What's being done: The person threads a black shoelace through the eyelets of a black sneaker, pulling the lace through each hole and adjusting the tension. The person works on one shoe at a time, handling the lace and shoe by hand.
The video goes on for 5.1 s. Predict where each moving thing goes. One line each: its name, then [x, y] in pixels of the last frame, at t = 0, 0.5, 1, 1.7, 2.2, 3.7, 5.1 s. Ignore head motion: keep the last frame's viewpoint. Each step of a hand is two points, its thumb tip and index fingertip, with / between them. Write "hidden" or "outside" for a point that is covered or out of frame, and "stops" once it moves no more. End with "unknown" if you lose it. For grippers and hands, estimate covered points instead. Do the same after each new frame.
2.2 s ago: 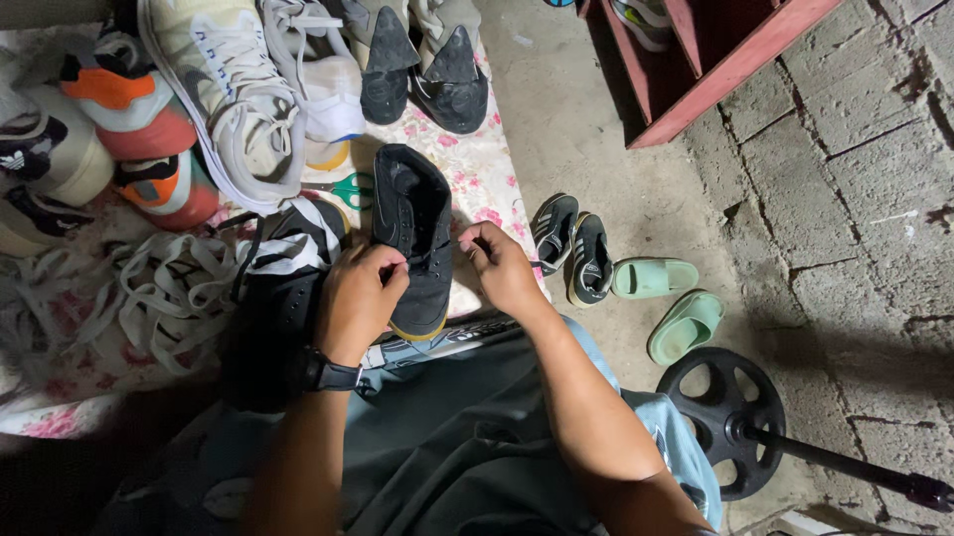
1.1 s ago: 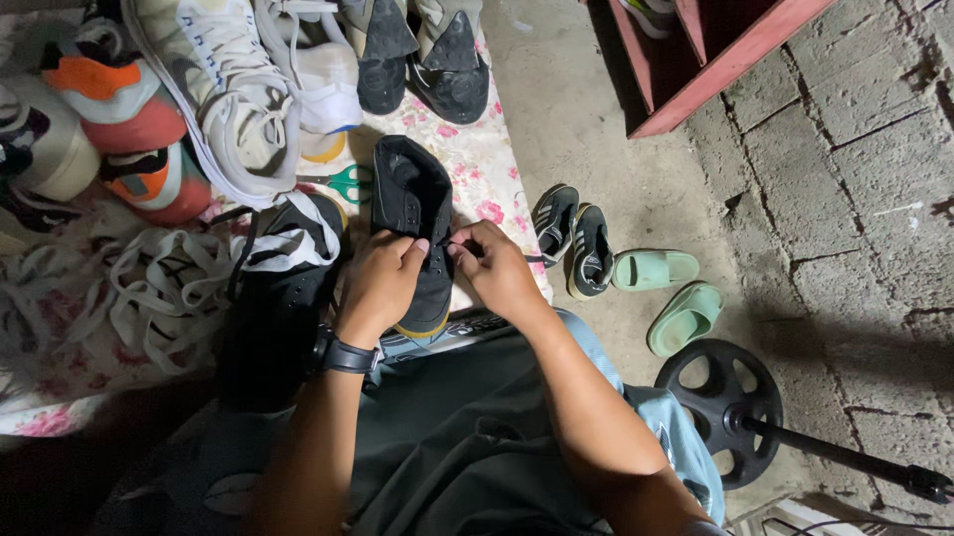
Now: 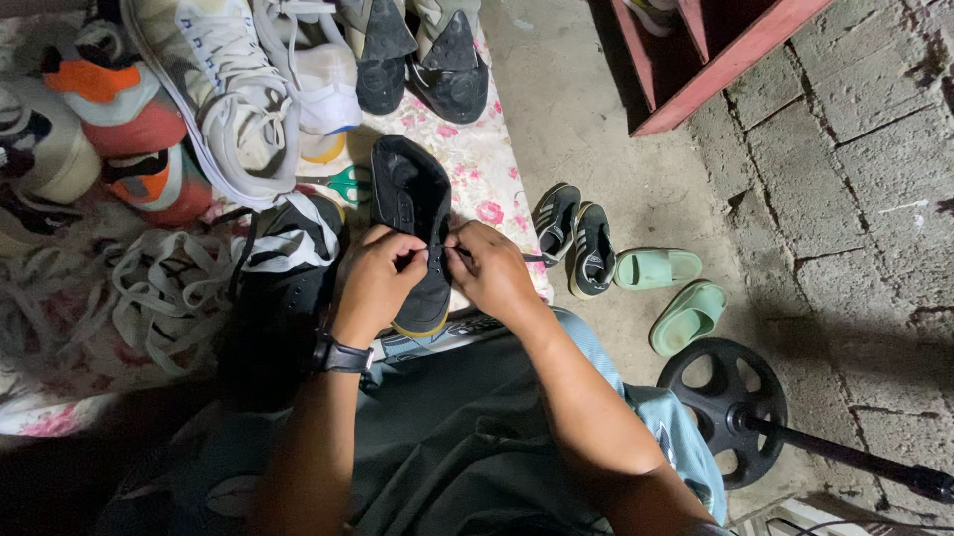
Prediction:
left hand: [426, 254]/[419, 247] [426, 249]/[424, 243] [426, 234]/[417, 246] [428, 249]/[426, 245] [427, 253]/[426, 245] [433, 245]/[429, 244] [433, 236]/[426, 248]

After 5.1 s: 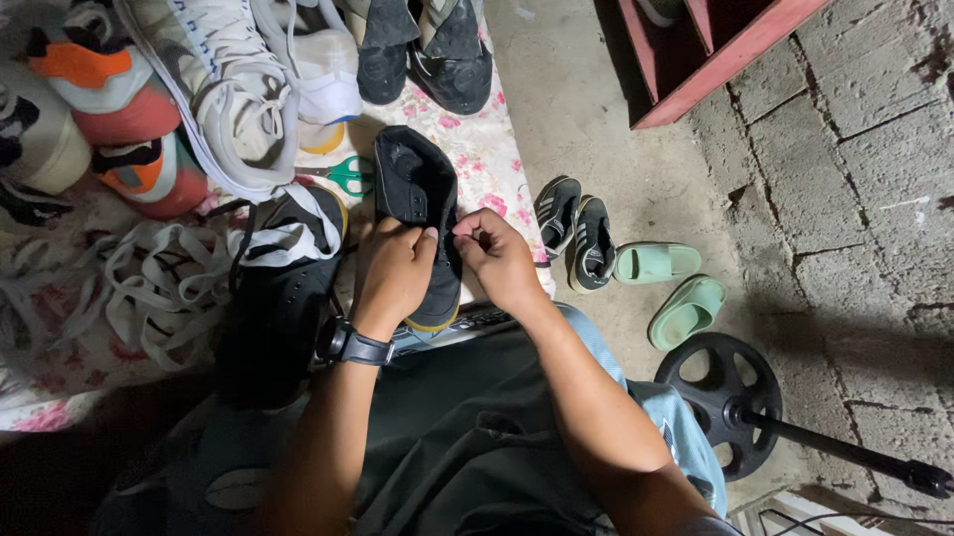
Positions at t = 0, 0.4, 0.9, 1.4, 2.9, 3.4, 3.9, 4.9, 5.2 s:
black shoelace: [446, 244] [449, 243] [425, 245] [425, 245] [428, 248] [430, 251] [424, 245] stops
left hand: [435, 230]/[428, 241] [436, 232]/[434, 233] [394, 241]/[393, 228] [395, 229]/[396, 208] [393, 239]/[400, 216] [405, 224]/[394, 193] [387, 242]/[379, 219] [40, 277]/[32, 265] [193, 209]/[184, 201]
right hand: [458, 242]/[458, 235] [470, 239]/[468, 228] [467, 233]/[467, 225] [467, 234]/[460, 211] [452, 228]/[457, 223] [469, 217]/[470, 193] [501, 239]/[492, 218] [792, 232]/[805, 220] [660, 219]/[658, 204]

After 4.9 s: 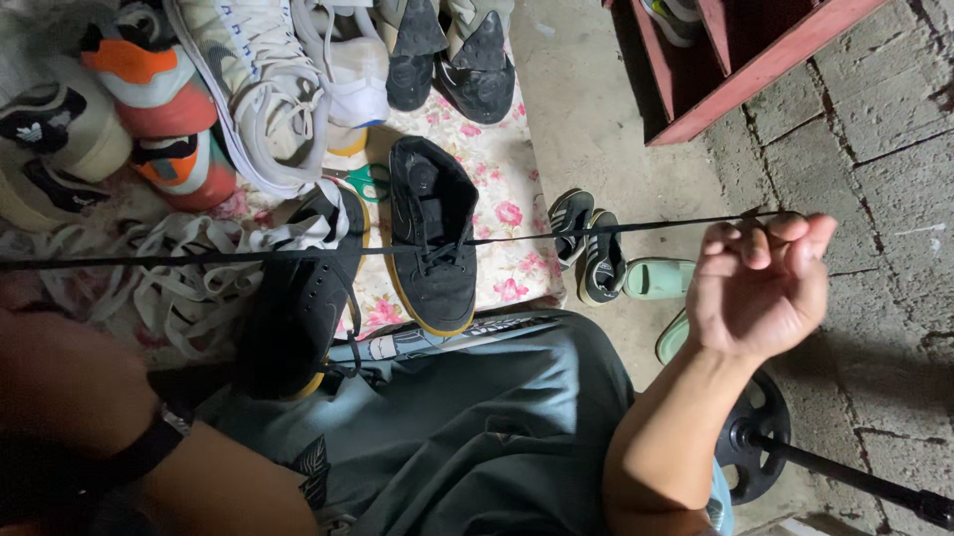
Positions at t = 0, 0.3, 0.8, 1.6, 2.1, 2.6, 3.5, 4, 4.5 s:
black shoelace: [432, 247] [433, 250] [468, 252] [445, 245] [428, 232] [426, 237] [419, 234] [373, 230] [365, 230]
left hand: [73, 257]/[66, 245] [220, 200]/[211, 193] [478, 283]/[473, 234] [437, 245]/[450, 206] [419, 238]/[405, 208] [426, 244]/[405, 217] [407, 231]/[400, 230] [111, 224]/[112, 209] [38, 242]/[61, 226]
right hand: [800, 253]/[813, 242] [669, 234]/[669, 220] [479, 251]/[481, 246] [446, 256]/[449, 246] [438, 234]/[441, 223] [431, 235]/[433, 222] [433, 234]/[430, 220] [484, 238]/[451, 213] [475, 244]/[468, 221]

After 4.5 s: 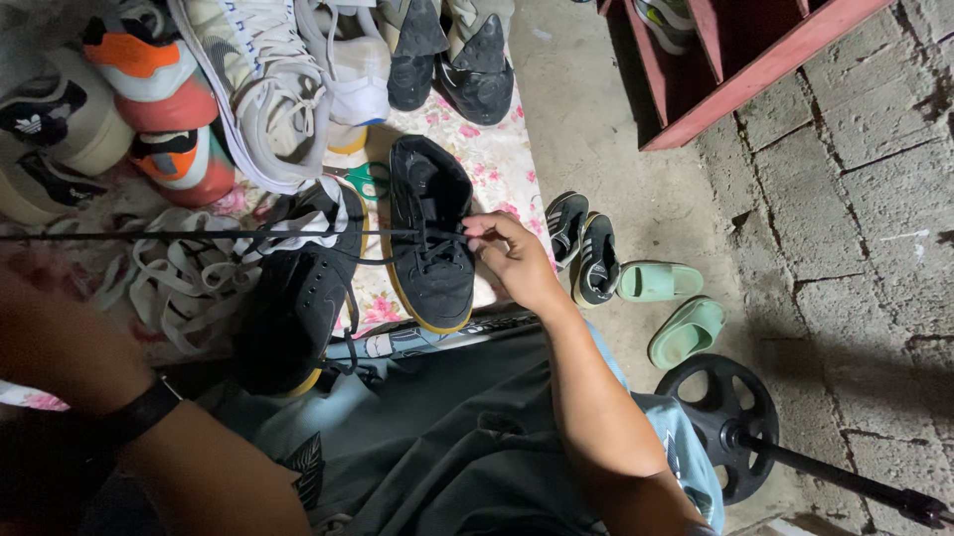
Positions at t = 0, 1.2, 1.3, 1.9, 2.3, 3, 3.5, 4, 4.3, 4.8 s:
black shoelace: [365, 234] [412, 235] [411, 238] [363, 238] [394, 242] [373, 248] [428, 251] [458, 269] [476, 232] [459, 214]
left hand: [39, 245]/[62, 230] [407, 267]/[414, 248] [408, 269]/[408, 246] [166, 231]/[171, 213] [412, 287]/[422, 257] [310, 211]/[297, 193] [424, 265]/[408, 200] [450, 285]/[453, 229] [372, 269]/[382, 259] [329, 234]/[335, 217]
right hand: [474, 246]/[467, 224] [488, 226]/[482, 219] [485, 229]/[479, 218] [480, 228]/[474, 216] [422, 312]/[424, 272] [428, 288]/[420, 287] [458, 269]/[443, 243] [475, 267]/[470, 263] [616, 196]/[614, 192] [622, 194]/[619, 190]

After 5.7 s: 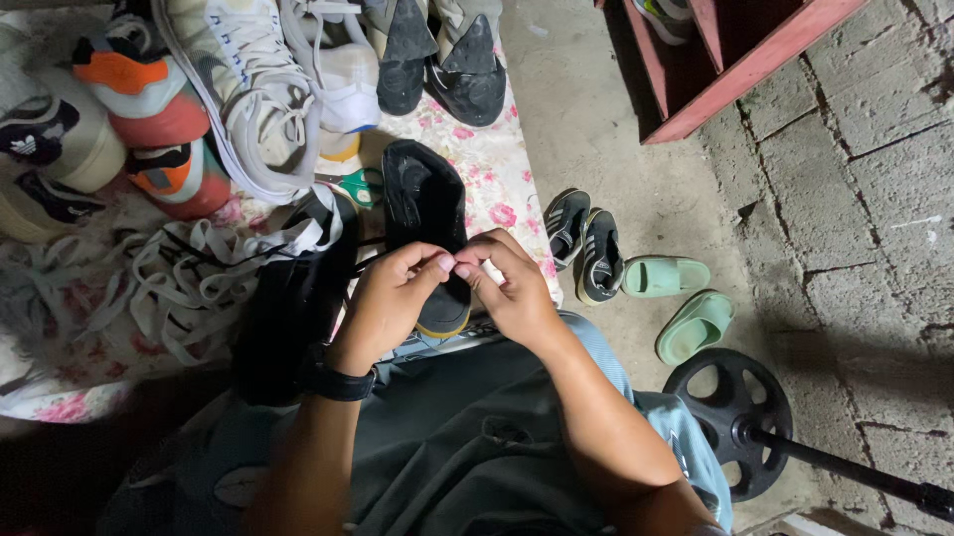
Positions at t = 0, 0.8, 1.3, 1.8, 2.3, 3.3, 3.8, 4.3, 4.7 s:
black shoelace: [453, 262] [455, 261] [451, 259] [447, 267] [444, 265] [439, 241] stops
left hand: [449, 261]/[451, 262] [450, 266]/[445, 257] [439, 271]/[437, 259] [439, 275]/[435, 266] [433, 265]/[434, 264] [435, 229]/[427, 225] stops
right hand: [460, 269]/[463, 262] [464, 259]/[463, 261] [462, 256]/[463, 248] [453, 273]/[451, 260] [453, 270]/[456, 261] [465, 245]/[465, 229] [451, 246]/[469, 230] stops

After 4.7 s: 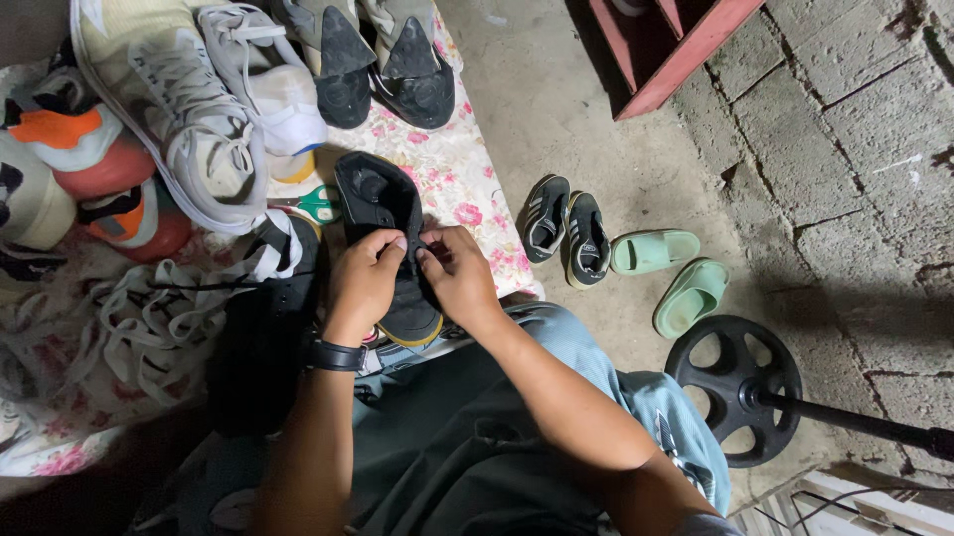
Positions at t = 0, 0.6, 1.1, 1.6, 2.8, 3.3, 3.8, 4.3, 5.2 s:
right hand: [418, 254]/[427, 238] [418, 254]/[424, 237] [419, 253]/[424, 238] [418, 252]/[423, 235] [417, 240]/[421, 237] [415, 245]/[419, 236] [419, 241]/[423, 239] [414, 246]/[417, 240] [402, 257]/[403, 243]

